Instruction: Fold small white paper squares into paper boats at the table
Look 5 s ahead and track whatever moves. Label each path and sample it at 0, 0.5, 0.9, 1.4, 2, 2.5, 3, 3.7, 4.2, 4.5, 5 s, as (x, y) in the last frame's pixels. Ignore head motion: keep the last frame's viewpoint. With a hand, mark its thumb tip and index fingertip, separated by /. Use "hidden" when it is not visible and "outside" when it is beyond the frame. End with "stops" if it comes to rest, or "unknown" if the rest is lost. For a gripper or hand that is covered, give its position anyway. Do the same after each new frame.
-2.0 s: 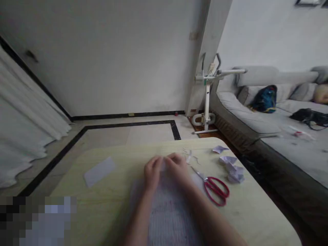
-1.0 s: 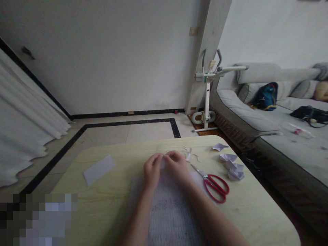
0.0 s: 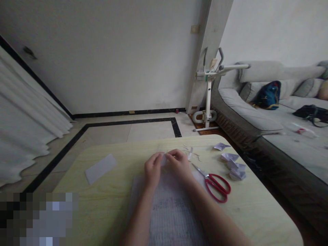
small white folded paper: (163, 160) (164, 160) (164, 160) (164, 162) (165, 161) (163, 159) (163, 160) (163, 158) (162, 155) stops
left hand: (162, 154)/(164, 154) (162, 155)/(164, 155) (162, 155)/(164, 155) (163, 155)/(164, 157) (163, 155)/(165, 157) (161, 155)/(162, 155) (161, 155)/(162, 156) (162, 155)/(163, 160) (161, 155)/(161, 159) (158, 155)/(160, 161) (161, 155)/(162, 158)
right hand: (167, 155)/(167, 157) (168, 155)/(167, 157) (168, 155)/(168, 158) (167, 156)/(167, 158) (168, 155)/(169, 157) (167, 154)/(169, 159) (167, 155)/(168, 161) stops

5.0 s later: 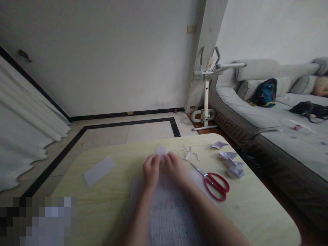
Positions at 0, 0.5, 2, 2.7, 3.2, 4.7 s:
right hand: (165, 156)/(166, 164) (168, 154)/(168, 158) (166, 155)/(166, 160) (168, 154)/(167, 158) (170, 152)/(168, 156) (168, 153)/(167, 155)

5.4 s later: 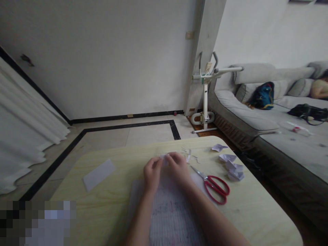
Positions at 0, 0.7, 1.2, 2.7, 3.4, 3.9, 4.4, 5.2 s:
small white folded paper: (165, 161) (164, 163) (163, 164) (165, 169) (165, 171) (167, 169) (167, 167) (163, 159)
left hand: (162, 159)/(163, 160) (161, 159)/(162, 160) (160, 159)/(161, 161) (162, 163)/(160, 171) (163, 165)/(163, 169) (165, 166)/(164, 171) (164, 164)/(161, 173) (159, 158)/(159, 159)
right hand: (168, 156)/(166, 158) (167, 157)/(165, 161) (166, 159)/(165, 163) (167, 160)/(170, 166) (167, 162)/(170, 167) (167, 161)/(170, 166) (169, 158)/(170, 165) (168, 157)/(167, 161)

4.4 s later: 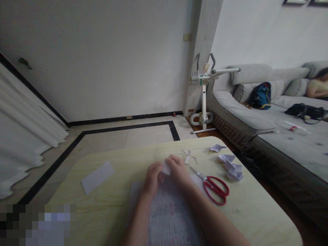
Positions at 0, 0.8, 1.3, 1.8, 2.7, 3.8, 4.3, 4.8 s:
small white folded paper: (166, 168) (162, 160) (163, 158) (161, 159) (161, 161) (159, 161) (161, 161) (162, 161)
left hand: (163, 165)/(160, 174) (158, 159)/(158, 160) (160, 159)/(160, 164) (158, 160)/(160, 161) (160, 160)/(161, 160) (157, 160)/(157, 158) (159, 161)/(160, 159) (160, 160)/(161, 160)
right hand: (168, 159)/(170, 166) (167, 158)/(167, 162) (170, 156)/(168, 160) (166, 160)/(166, 163) (167, 161)/(166, 161) (164, 162)/(160, 155) (165, 162)/(163, 163) (167, 162)/(164, 162)

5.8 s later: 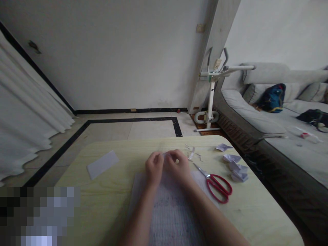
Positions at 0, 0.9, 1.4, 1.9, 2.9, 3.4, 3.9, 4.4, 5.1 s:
left hand: (161, 155)/(164, 156) (163, 154)/(166, 154) (166, 153)/(167, 151) (170, 155)/(170, 149) (172, 157)/(169, 152) (172, 156)/(171, 154) stops

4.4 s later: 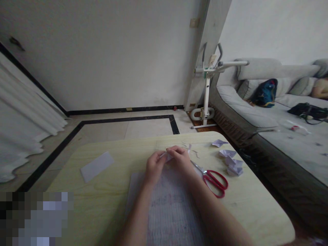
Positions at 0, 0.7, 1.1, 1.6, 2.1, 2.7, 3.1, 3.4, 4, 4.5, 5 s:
small white folded paper: (166, 155) (164, 153) (163, 154) (165, 153) (163, 152) (163, 151) (162, 149) (162, 150) (162, 151) (161, 150) (166, 154)
left hand: (168, 155)/(169, 153) (168, 154)/(168, 154) (168, 155)/(165, 152) (162, 152)/(163, 154) (160, 152)/(160, 154) (159, 153)/(161, 154) (159, 152)/(159, 154) (159, 152)/(160, 154) (160, 152)/(161, 154) (158, 151)/(159, 153) (164, 153)/(166, 154)

